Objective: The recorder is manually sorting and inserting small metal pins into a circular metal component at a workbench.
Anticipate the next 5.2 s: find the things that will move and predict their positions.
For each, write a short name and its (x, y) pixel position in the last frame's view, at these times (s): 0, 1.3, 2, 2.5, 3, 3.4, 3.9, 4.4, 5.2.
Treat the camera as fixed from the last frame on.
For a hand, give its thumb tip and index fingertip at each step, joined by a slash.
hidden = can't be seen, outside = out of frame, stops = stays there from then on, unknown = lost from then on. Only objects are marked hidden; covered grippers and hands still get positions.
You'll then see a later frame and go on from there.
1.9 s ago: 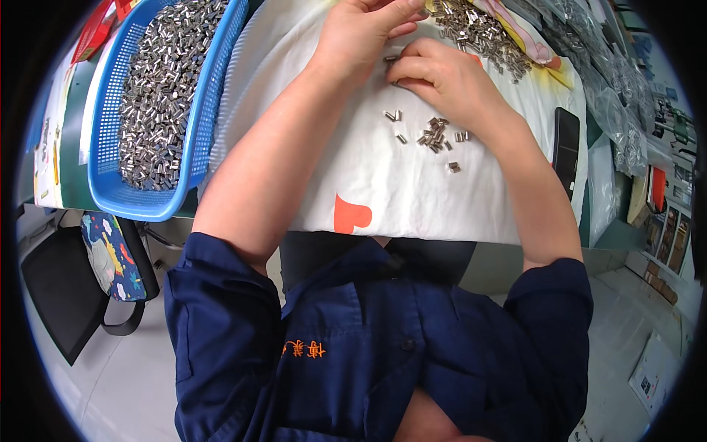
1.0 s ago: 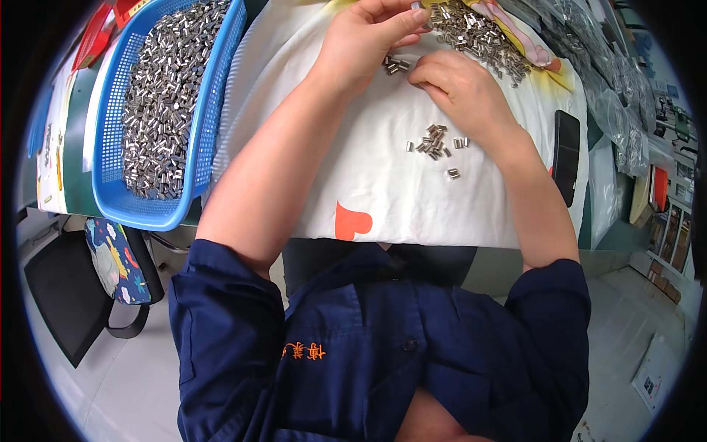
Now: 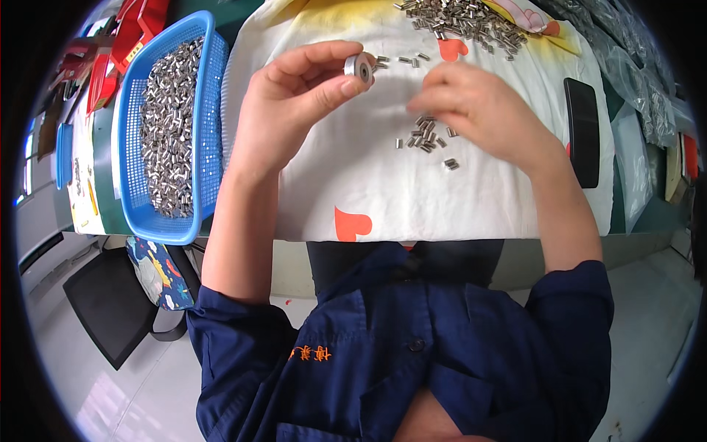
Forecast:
silver metal ring: (359, 69) (423, 87) (426, 80) (439, 121) (420, 80) (425, 78) (427, 82) (446, 164) (420, 74)
left hand: (359, 81)/(360, 49) (418, 99)/(429, 78) (424, 97)/(427, 72) (432, 137)/(442, 110) (421, 100)/(430, 74) (423, 93)/(426, 67) (427, 99)/(426, 73) (430, 185)/(449, 152) (421, 90)/(422, 65)
right hand: (440, 101)/(424, 94) (454, 84)/(451, 75) (442, 89)/(442, 84) (457, 79)/(454, 70) (442, 64)/(440, 55) (443, 88)/(439, 79) (444, 91)/(445, 83) (422, 80)/(413, 71) (437, 85)/(434, 76)

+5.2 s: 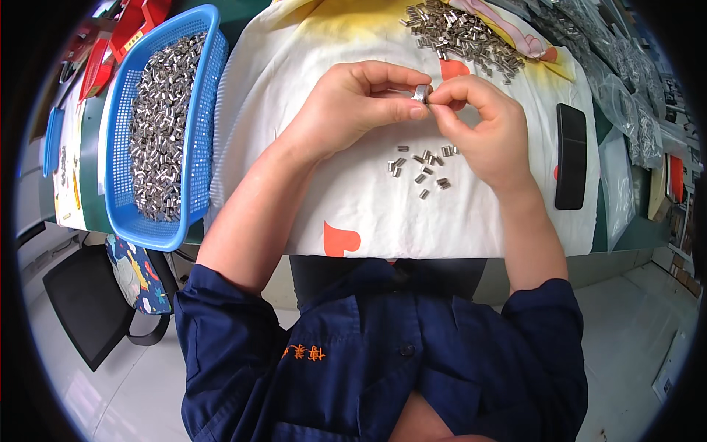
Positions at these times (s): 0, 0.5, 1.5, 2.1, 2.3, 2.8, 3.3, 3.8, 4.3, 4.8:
silver metal ring: (422, 94) (434, 134) (421, 85) (426, 102) (442, 142) (422, 99) (421, 90) (430, 109) (402, 52) (417, 79)
left hand: (422, 110)/(424, 85) (428, 149)/(439, 121) (418, 101)/(423, 74) (424, 118)/(425, 91) (432, 162)/(443, 134) (421, 116)/(430, 90) (420, 104)/(423, 79) (427, 131)/(433, 104) (396, 70)/(403, 41) (414, 96)/(417, 66)
right hand: (437, 105)/(436, 97) (457, 113)/(451, 102) (437, 96)/(435, 87) (442, 107)/(444, 100) (444, 89)/(444, 79) (438, 86)/(436, 79) (439, 101)/(436, 92) (449, 101)/(447, 86) (422, 85)/(411, 80) (435, 87)/(430, 78)

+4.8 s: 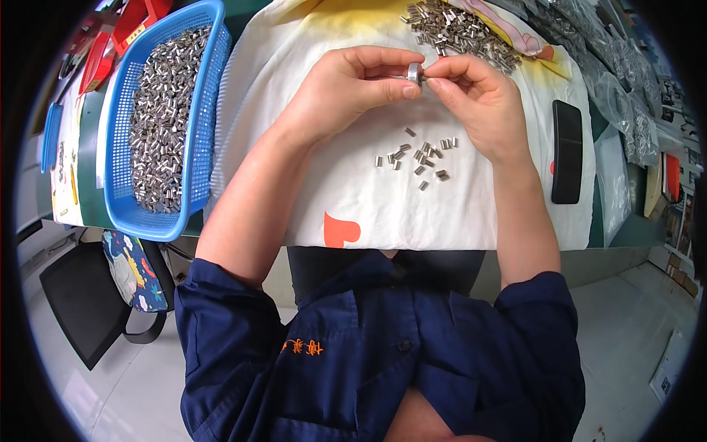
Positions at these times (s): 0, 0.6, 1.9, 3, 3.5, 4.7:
silver metal ring: (415, 74) (429, 101) (420, 81) (395, 55) (403, 64) (359, 13)
left hand: (413, 90)/(415, 62) (424, 119)/(431, 90) (419, 95)/(417, 67) (391, 69)/(394, 42) (400, 80)/(400, 55) (361, 25)/(358, 4)
right hand: (433, 81)/(429, 73) (444, 83)/(439, 73) (438, 89)/(438, 81) (417, 64)/(409, 58) (422, 73)/(422, 64) (395, 80)/(394, 70)

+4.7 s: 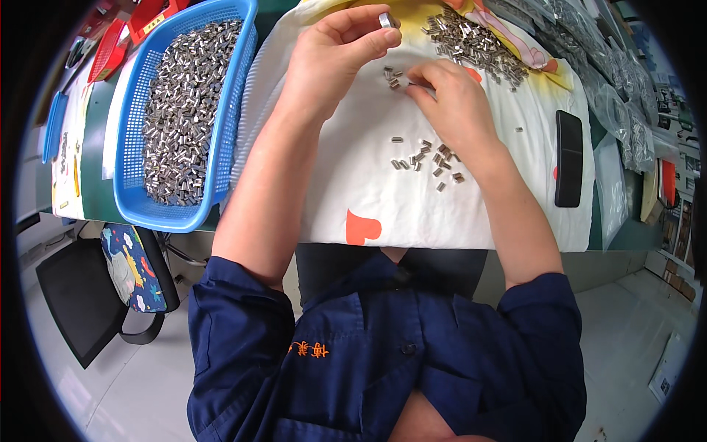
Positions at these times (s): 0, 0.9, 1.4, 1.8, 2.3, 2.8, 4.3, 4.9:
silver metal ring: (388, 22) (430, 81) (394, 26) (393, 23) (426, 71) (435, 88) (423, 74) (415, 44)
left hand: (391, 34)/(387, 13) (427, 95)/(430, 72) (395, 38)/(395, 15) (395, 37)/(392, 16) (426, 86)/(427, 60) (431, 104)/(433, 77) (422, 89)/(422, 62) (415, 62)/(419, 37)
right hand: (415, 88)/(414, 78) (444, 90)/(443, 81) (420, 80)/(413, 76) (417, 82)/(412, 79) (443, 80)/(439, 71) (447, 90)/(447, 83) (441, 81)/(440, 71) (428, 73)/(424, 66)

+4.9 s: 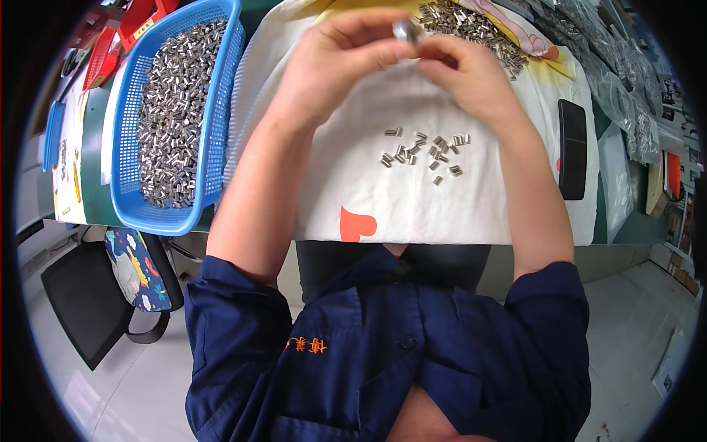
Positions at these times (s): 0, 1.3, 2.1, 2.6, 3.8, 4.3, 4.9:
silver metal ring: (407, 32) (427, 78) (378, 8) (398, 33) (439, 96) (419, 58) (430, 78)
small metal pin: hidden hidden hidden hidden (411, 53) (433, 62) hidden
left hand: (408, 51)/(411, 25) (424, 97)/(429, 69) (382, 20)/outside (399, 44)/(395, 23) (426, 114)/(437, 83) (418, 71)/(418, 46) (429, 96)/(432, 66)
right hand: (424, 62)/(419, 56) (441, 79)/(437, 70) (404, 64)/(401, 58) (424, 60)/(416, 54) (448, 60)/(442, 49) (443, 66)/(436, 62) (453, 91)/(459, 91)

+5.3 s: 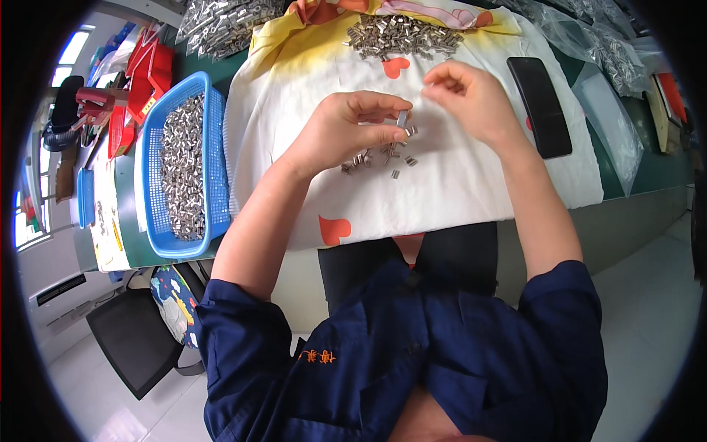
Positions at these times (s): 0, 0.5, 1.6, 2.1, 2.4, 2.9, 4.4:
silver metal ring: (403, 119) (401, 86) (399, 79) (418, 105) (411, 94) (403, 79) (395, 73)
left hand: (402, 131)/(405, 107) (402, 97)/(407, 72) (402, 92)/(401, 67) (412, 120)/(419, 94) (411, 107)/(414, 83) (402, 90)/(404, 67) (393, 83)/(397, 62)
right hand: (427, 89)/(429, 85) (438, 65)/(438, 62) (416, 80)/(416, 75) (432, 61)/(433, 56) (432, 65)/(431, 59) (415, 81)/(413, 74) (411, 75)/(408, 70)

